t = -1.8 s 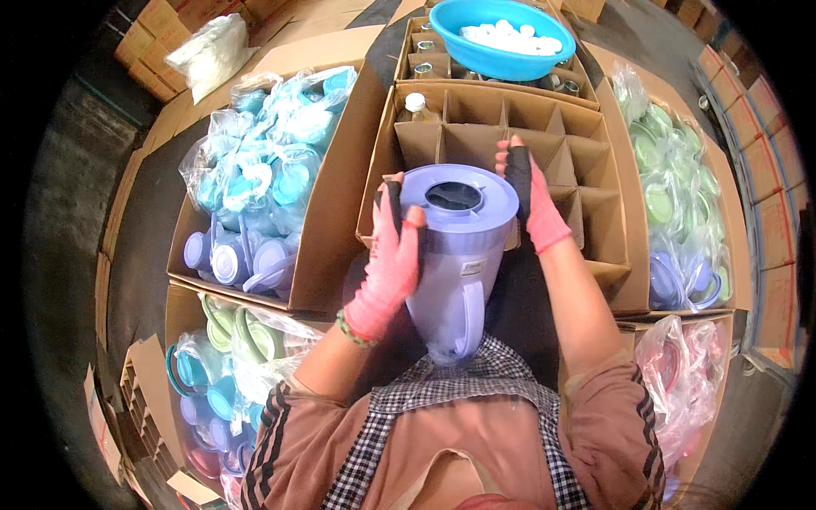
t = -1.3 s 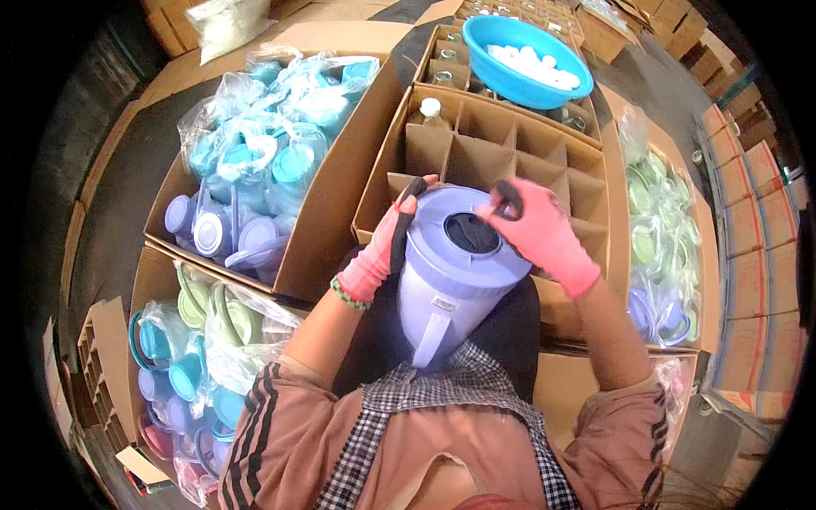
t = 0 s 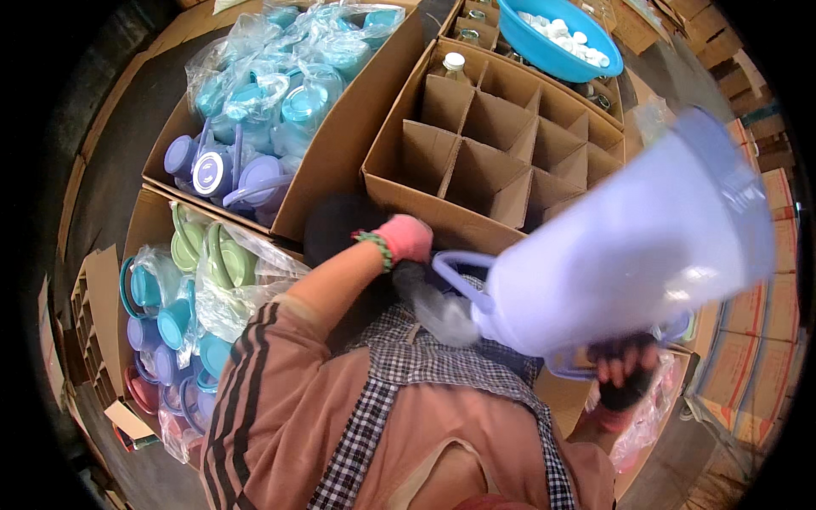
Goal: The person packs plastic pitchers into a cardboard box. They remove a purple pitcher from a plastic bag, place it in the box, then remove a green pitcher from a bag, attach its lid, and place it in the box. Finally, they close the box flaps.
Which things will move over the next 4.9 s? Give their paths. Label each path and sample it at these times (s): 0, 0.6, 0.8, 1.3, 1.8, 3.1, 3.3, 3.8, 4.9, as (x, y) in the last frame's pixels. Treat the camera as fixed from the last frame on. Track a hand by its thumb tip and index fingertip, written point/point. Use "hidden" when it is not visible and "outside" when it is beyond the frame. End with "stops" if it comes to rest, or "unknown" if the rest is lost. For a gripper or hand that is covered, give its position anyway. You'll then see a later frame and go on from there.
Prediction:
purple plastic pitcher: (625, 249) (634, 294) (637, 294) (566, 229) (458, 227) (464, 233) stops
purple cup lid: hidden (437, 267) (446, 270) (325, 146) (292, 89) (301, 100) stops
clear plastic bag: (440, 312) (433, 296) (441, 297) (372, 247) (348, 226) (577, 186) (601, 195) (564, 14) (585, 120)
left hand: (426, 262)/(415, 246) (423, 266)/(423, 262) (436, 264)/(434, 263) (302, 181)/(304, 171) (287, 151)/(275, 128) (348, 71)/(347, 55) (411, 56)/(439, 64) (517, 52)/(516, 44) (407, 102)/(409, 87)
right hand: (653, 345)/(637, 366) (666, 364)/(642, 386) (659, 367)/(637, 391) (555, 315)/(539, 306) (452, 305)/(454, 317) (614, 248)/(598, 213) (633, 255)/(623, 218) (699, 233)/(695, 207) (537, 186)/(549, 169)

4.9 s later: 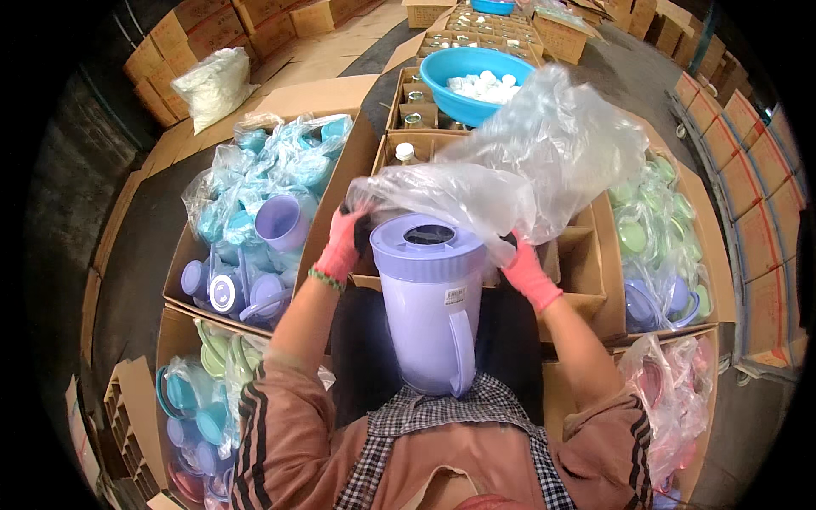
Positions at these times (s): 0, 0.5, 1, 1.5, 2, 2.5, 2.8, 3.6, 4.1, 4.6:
purple plastic pitcher: (431, 301) (433, 299) (458, 280) (506, 284) (489, 301) (586, 303) (596, 318) (481, 358) (518, 379) (569, 411)
clear plastic bag: (516, 166) (482, 268) (462, 233) (490, 225) (503, 255) (623, 300) (575, 343) (462, 343) (475, 368) (524, 368)
left hand: (365, 206)/(364, 191) (375, 359)/(386, 347) (315, 261)/(327, 243) (446, 354)/(433, 286) (402, 306)/(402, 259) (428, 213)/(486, 208) (504, 333)/(523, 274) (441, 265)/(448, 180) (530, 279)/(562, 248) (511, 336)/(580, 273)
right hand: (493, 243)/(499, 223) (482, 378)/(475, 360) (438, 352)/(450, 322) (503, 366)/(519, 324) (521, 335)/(527, 324) (593, 349)/(601, 330) (582, 363)/(588, 345) (515, 346)/(514, 316) (544, 327)/(550, 291) (545, 337)/(560, 288)

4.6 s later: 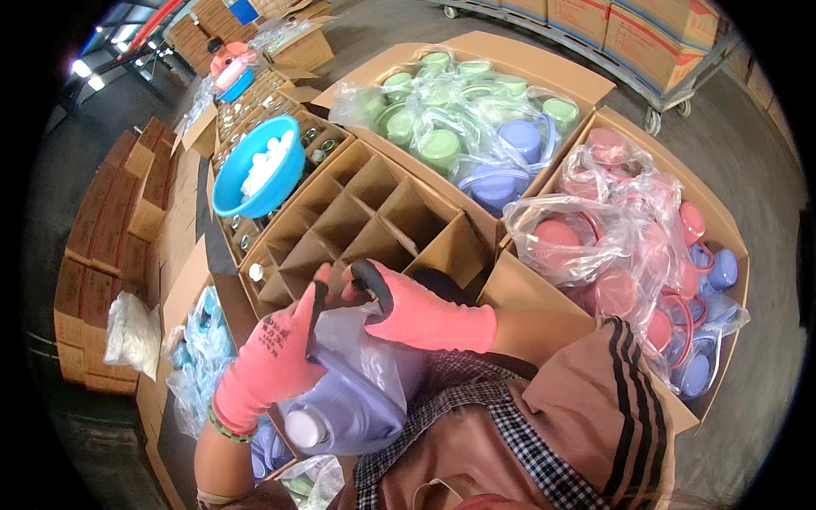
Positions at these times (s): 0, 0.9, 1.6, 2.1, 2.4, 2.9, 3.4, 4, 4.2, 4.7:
purple plastic pitcher: (353, 398) (353, 364) (357, 364) (350, 372) (352, 366) (349, 337) (381, 81) (510, 96) (520, 94) (551, 126)
clear plastic bag: (363, 370) (360, 352) (361, 356) (352, 368) (356, 361) (354, 336) (373, 82) (510, 91) (522, 91) (547, 129)
green plastic pitcher: (556, 119) (556, 119) (556, 119) (550, 114) (547, 108) (600, 82) (670, 213) (663, 214) (662, 210) (663, 223)
green cup lid: (560, 112) (560, 112) (560, 112) (551, 107) (549, 98) (649, 187) (719, 300) (711, 303) (712, 290) (706, 298)
clear plastic bag: (551, 115) (551, 115) (551, 115) (548, 111) (547, 103) (638, 77) (681, 236) (675, 237) (672, 234) (670, 242)
green round screw base: hidden hidden hidden hidden hidden (549, 104) (622, 155) (618, 156) (618, 155) (626, 156)
left hand: (326, 362)/(328, 277) (320, 326)/(317, 306) (304, 348)/(299, 323) (295, 357)/(281, 333) (308, 337)/(297, 315) (282, 279)/(277, 259) outside (454, 48)/(441, 53) (485, 58)/(474, 59) (487, 141)/(475, 111)
right hand: (361, 334)/(340, 293) (497, 140)/(508, 138) (550, 121)/(550, 129) (550, 124)/(551, 127) (569, 106)/(562, 105) (730, 120)/(720, 106) (730, 272)/(729, 266) (706, 307)/(713, 300) (701, 310)/(710, 303) (696, 312)/(711, 304)

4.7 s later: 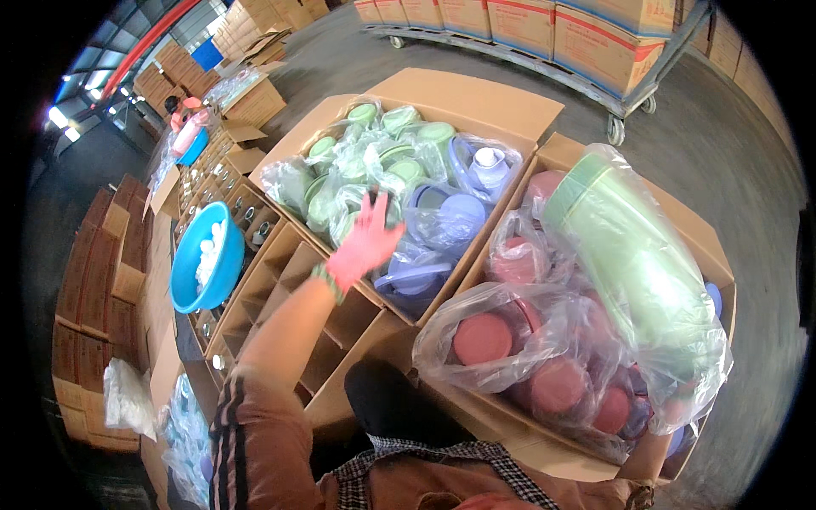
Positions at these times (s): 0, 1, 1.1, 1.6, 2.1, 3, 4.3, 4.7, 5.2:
purple cup lid: hidden (207, 471) (195, 464) (340, 396) (495, 159) (495, 165) hidden (454, 202) (454, 202)
green plastic pitcher: (627, 268) (658, 227) (665, 225) (630, 256) (630, 256) (630, 256) (397, 319) (166, 503) (264, 487)
green cup lid: (676, 363) hidden hidden hidden hidden hidden (271, 484) (127, 494) outside
clear plastic bag: (637, 287) (671, 247) (673, 244) (645, 290) (645, 290) (645, 290) (343, 336) outside (252, 486)
green round screw base: (580, 191) (612, 150) (609, 149) (567, 186) (567, 186) (567, 186) hidden hidden hidden
left hand: (398, 228)/(381, 193) (235, 477)/(231, 475) (226, 471)/(218, 467) (367, 425)/(362, 406) (382, 417)/(371, 395) (367, 428)/(362, 412) (357, 441)/(320, 417) (212, 490)/(181, 446) outside/(239, 492)
right hand: (666, 371)/(685, 358) (708, 311)/(712, 306) (731, 323)/(731, 320) (441, 404)/(457, 331) (480, 166)/(516, 133) (485, 176)/(498, 153) (280, 233)/(295, 237) unknown

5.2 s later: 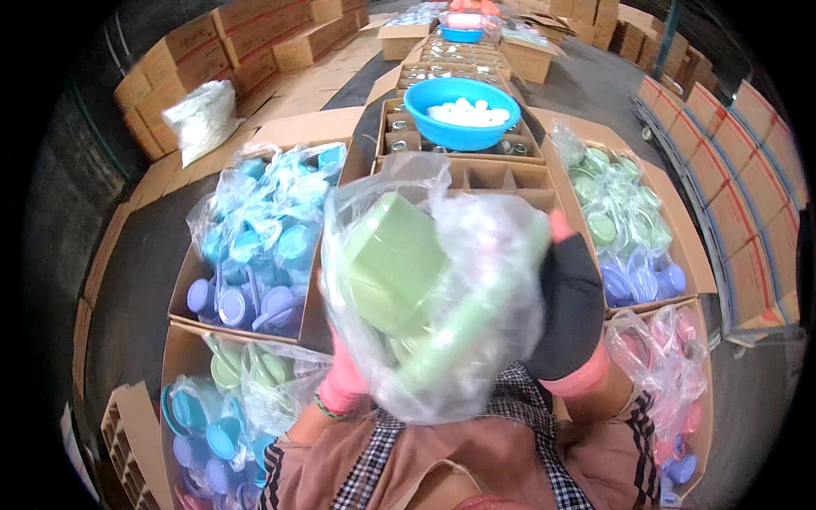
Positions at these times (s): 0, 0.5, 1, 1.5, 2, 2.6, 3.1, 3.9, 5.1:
green plastic pitcher: (433, 300) (454, 289) (456, 295) (471, 312) (443, 330) (493, 338) (483, 336) (490, 335) (447, 312)
green cup lid: (389, 261) (390, 261) (388, 255) (474, 236) (476, 284) (590, 316) (585, 307) (557, 303) hidden
clear plastic bag: (433, 287) (446, 256) (467, 332) (479, 342) (430, 365) (451, 335) (451, 336) (457, 340) (442, 366)
left hand: (387, 331)/(364, 277) (437, 374)/(397, 288) (368, 308)/(370, 263) (458, 312)/(414, 225) (407, 301)/(409, 291) (463, 294)/(453, 281) (458, 295)/(446, 273) (460, 304)/(447, 283) (424, 347)/(412, 326)
right hand: (562, 212)/(501, 200) (482, 344)/(522, 290) (630, 294)/(624, 191) (600, 307)/(613, 248) (494, 359)/(449, 290) (599, 374)/(603, 282) (598, 272)/(600, 272) (539, 338)/(542, 248) (453, 378)/(456, 369)

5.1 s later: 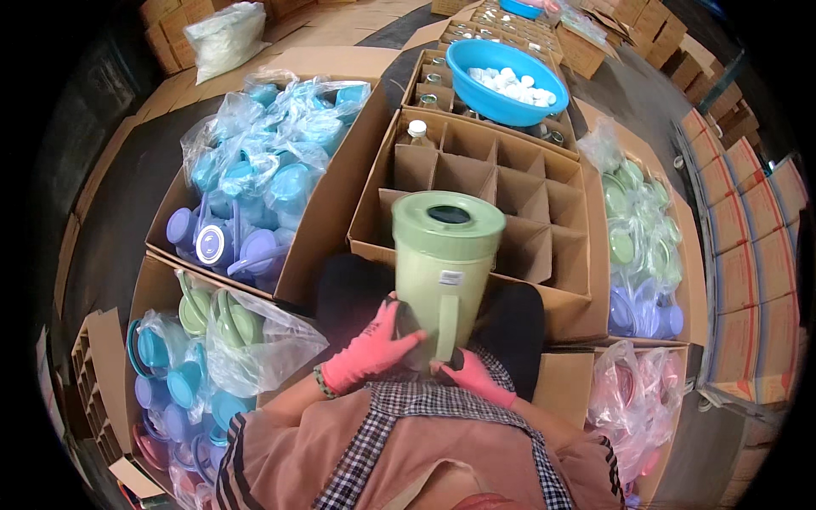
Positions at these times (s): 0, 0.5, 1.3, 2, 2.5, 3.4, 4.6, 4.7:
green round screw base: (447, 219) (470, 218) (477, 183) (392, 132) (340, 148) (360, 156) (343, 227) (343, 229)
silver glass liner with white cap: (417, 138) (417, 138) (417, 138) (417, 135) (416, 133) (442, 86) (450, 215) (451, 228)
left hand: (413, 333)/(405, 305) (471, 278)/(469, 217) (461, 258)/(453, 206) (387, 146)/(377, 146) (324, 167)/(324, 164) (324, 167)/(338, 152) (360, 195)/(400, 192) (370, 201)/(403, 201)
right hand: (434, 368)/(439, 357) (537, 205)/(507, 206) (545, 216)/(527, 176) (450, 109)/(442, 143) (413, 138)/(424, 122) (513, 67)/(527, 64) (472, 238)/(480, 214) (469, 247)/(467, 223)

